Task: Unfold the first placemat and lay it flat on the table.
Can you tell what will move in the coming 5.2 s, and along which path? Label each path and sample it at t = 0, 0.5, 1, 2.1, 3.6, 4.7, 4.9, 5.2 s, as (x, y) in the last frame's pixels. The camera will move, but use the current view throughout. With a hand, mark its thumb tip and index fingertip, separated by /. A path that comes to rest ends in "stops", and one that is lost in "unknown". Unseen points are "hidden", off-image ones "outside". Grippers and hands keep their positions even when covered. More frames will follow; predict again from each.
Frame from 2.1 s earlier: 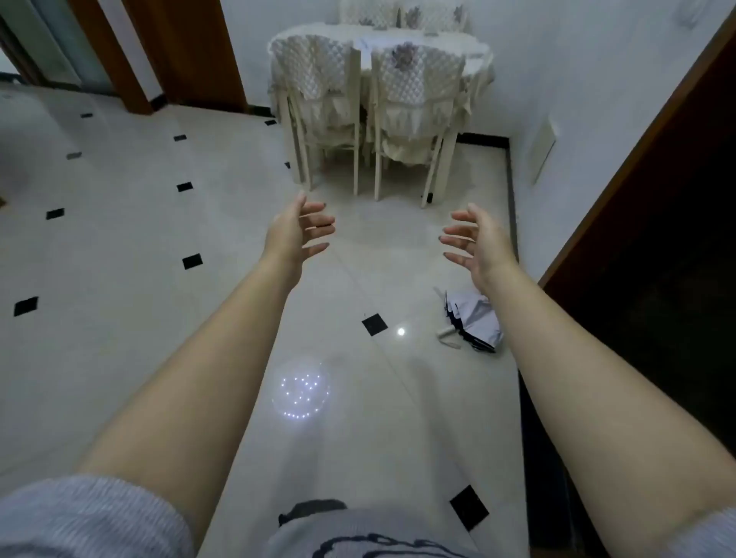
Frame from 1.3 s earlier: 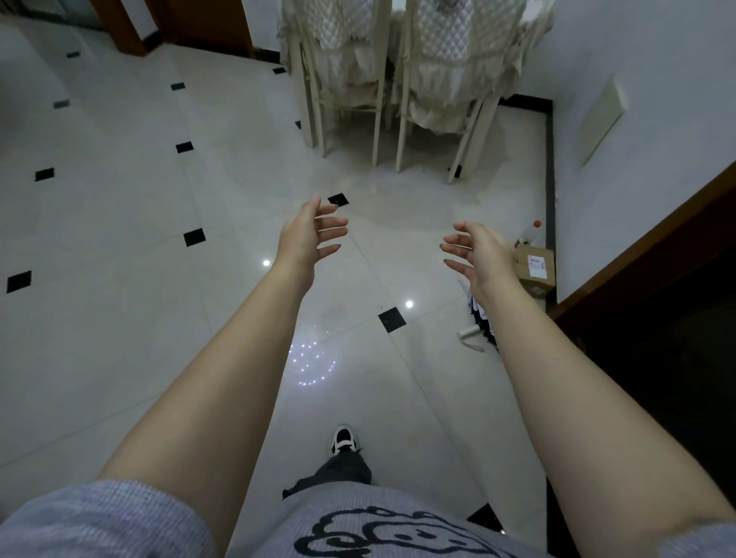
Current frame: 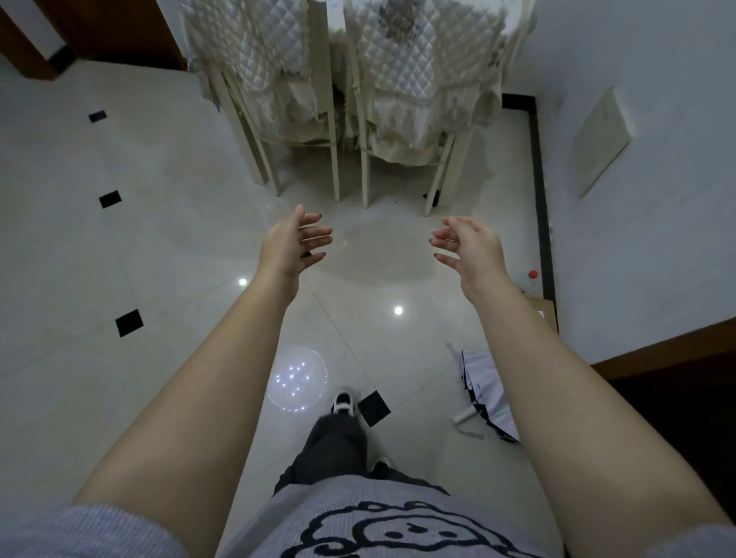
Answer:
left hand: (300, 209)/(321, 219) (300, 118)/(317, 132) (315, 59)/(330, 75) outside outside (378, 9)/outside (371, 9)/(383, 5) (361, 3)/(365, 10)
right hand: (449, 223)/(442, 223) (416, 128)/(409, 129) (415, 75)/(411, 78) outside (412, 5)/outside (424, 6)/(417, 2) (433, 11)/(428, 9) (446, 0)/(443, 9)

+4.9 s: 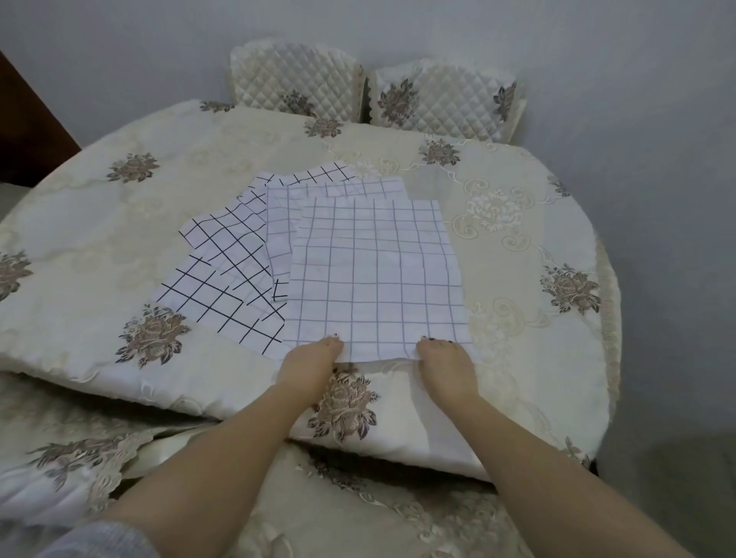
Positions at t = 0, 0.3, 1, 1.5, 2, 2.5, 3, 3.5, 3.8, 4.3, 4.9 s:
white placemat with black grid: (376, 274) (374, 275) (381, 274) (395, 309) (391, 353) (389, 363) (389, 361) (389, 360) (389, 360) (394, 364) (416, 359)
left hand: (313, 363)/(340, 335) (292, 358)/(301, 364) (296, 293)/(298, 287) (302, 294)/(304, 290) (302, 290)/(304, 287) (312, 301)/(311, 309) (314, 299)/(310, 299) (287, 297)/(292, 301) (278, 307)/(288, 312) (302, 336)/(300, 341) (329, 331)/(325, 328)
right hand: (437, 372)/(428, 371) (462, 357)/(456, 364) (498, 308)/(494, 309) (510, 312)/(506, 313) (494, 311)/(497, 319) (486, 328)/(484, 336) (483, 324)/(482, 327) (502, 333)/(503, 330) (503, 353)/(508, 360) (473, 372)/(483, 378) (501, 364)/(508, 368)

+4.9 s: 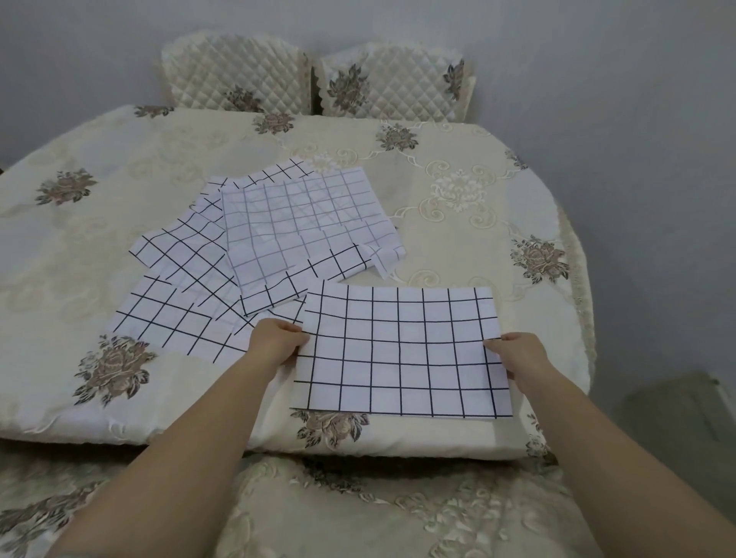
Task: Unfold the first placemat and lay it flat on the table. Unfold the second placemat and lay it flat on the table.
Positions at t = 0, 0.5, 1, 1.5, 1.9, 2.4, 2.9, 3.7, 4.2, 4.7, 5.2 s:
left hand: (308, 336)/(303, 333) (305, 341)/(301, 341) (300, 308)/(311, 319) (504, 352)/(509, 360) (705, 487)/(709, 504) outside outside (704, 333)/(716, 342) (641, 236)/(652, 240) (586, 187)/(592, 192) (506, 175)/(509, 174)
right hand: (484, 343)/(491, 346) (488, 343)/(493, 347) (501, 321)/(494, 329) (723, 457)/(704, 458) outside outside outside outside (734, 258)/(735, 258) (652, 188)/(650, 187) (523, 147)/(523, 149)

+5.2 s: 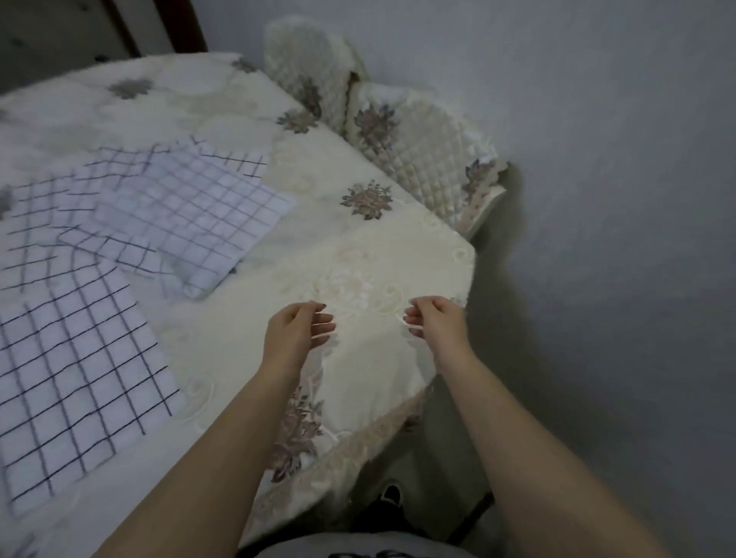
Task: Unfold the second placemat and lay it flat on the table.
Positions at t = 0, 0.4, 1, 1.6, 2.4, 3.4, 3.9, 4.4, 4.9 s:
white placemat with black grid: (190, 219) (190, 219) (190, 219) (201, 204) (231, 221) (292, 261) (300, 259) (288, 258) (293, 258)
left hand: (315, 308)/(328, 312) (221, 326)/(238, 325) (187, 297)/(198, 295) (244, 277)/(214, 262) (272, 305)/(241, 292) (334, 355)/(299, 341) (310, 341)/(287, 333) (260, 356)/(231, 346) (257, 345)/(260, 355)
right hand: (419, 303)/(410, 304) (323, 286)/(315, 291) (277, 261)/(270, 264) (265, 254)/(249, 232) (297, 272)/(280, 252) (367, 308)/(346, 286) (328, 299)/(312, 286) (236, 308)/(257, 321) (247, 315)/(247, 319)

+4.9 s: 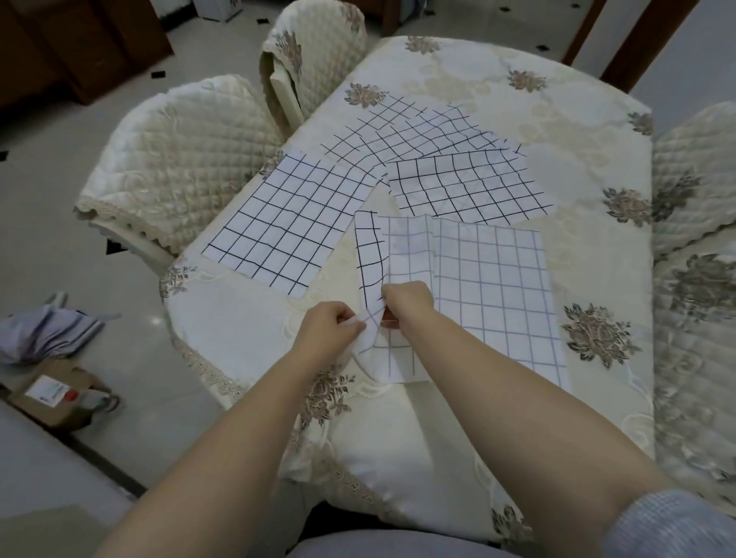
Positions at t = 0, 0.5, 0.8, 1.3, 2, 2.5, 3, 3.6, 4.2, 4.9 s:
white placemat with black grid: (460, 299) (440, 296) (438, 299) (453, 323) (493, 306) (489, 310) (492, 315) (485, 317) (490, 311) (583, 323)
left hand: (362, 321)/(356, 329) (315, 305)/(310, 320) (316, 300)/(307, 311) (423, 297)/(415, 306) (542, 357)/(536, 363) (550, 364)/(534, 373) (437, 289)/(442, 296) (420, 295)/(419, 300) (432, 293)/(431, 290) (516, 295)/(521, 292)
right hand: (382, 297)/(380, 299) (332, 261)/(332, 269) (310, 265)/(322, 270) (419, 246)/(422, 252) (545, 318)/(546, 316) (546, 341)/(548, 349) (554, 324)/(554, 330) (531, 322)/(538, 329) (538, 324)/(538, 330) (635, 346)/(639, 356)

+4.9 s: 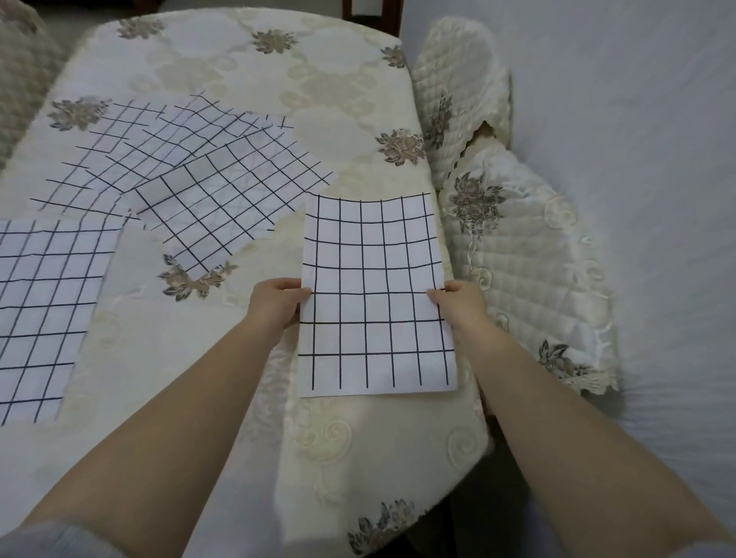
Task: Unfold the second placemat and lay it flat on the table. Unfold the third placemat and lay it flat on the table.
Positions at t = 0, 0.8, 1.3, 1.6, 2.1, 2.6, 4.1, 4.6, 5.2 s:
left hand: (308, 293)/(311, 288) (342, 297)/(329, 270) (360, 307)/(335, 266) (359, 315)/(336, 268) (333, 289)/(311, 264) (205, 338)/(213, 332) outside outside outside
right hand: (430, 291)/(442, 295) (409, 301)/(423, 269) (399, 304)/(414, 266) (393, 311)/(410, 270) (390, 295)/(407, 270) (289, 311)/(290, 307) outside outside outside

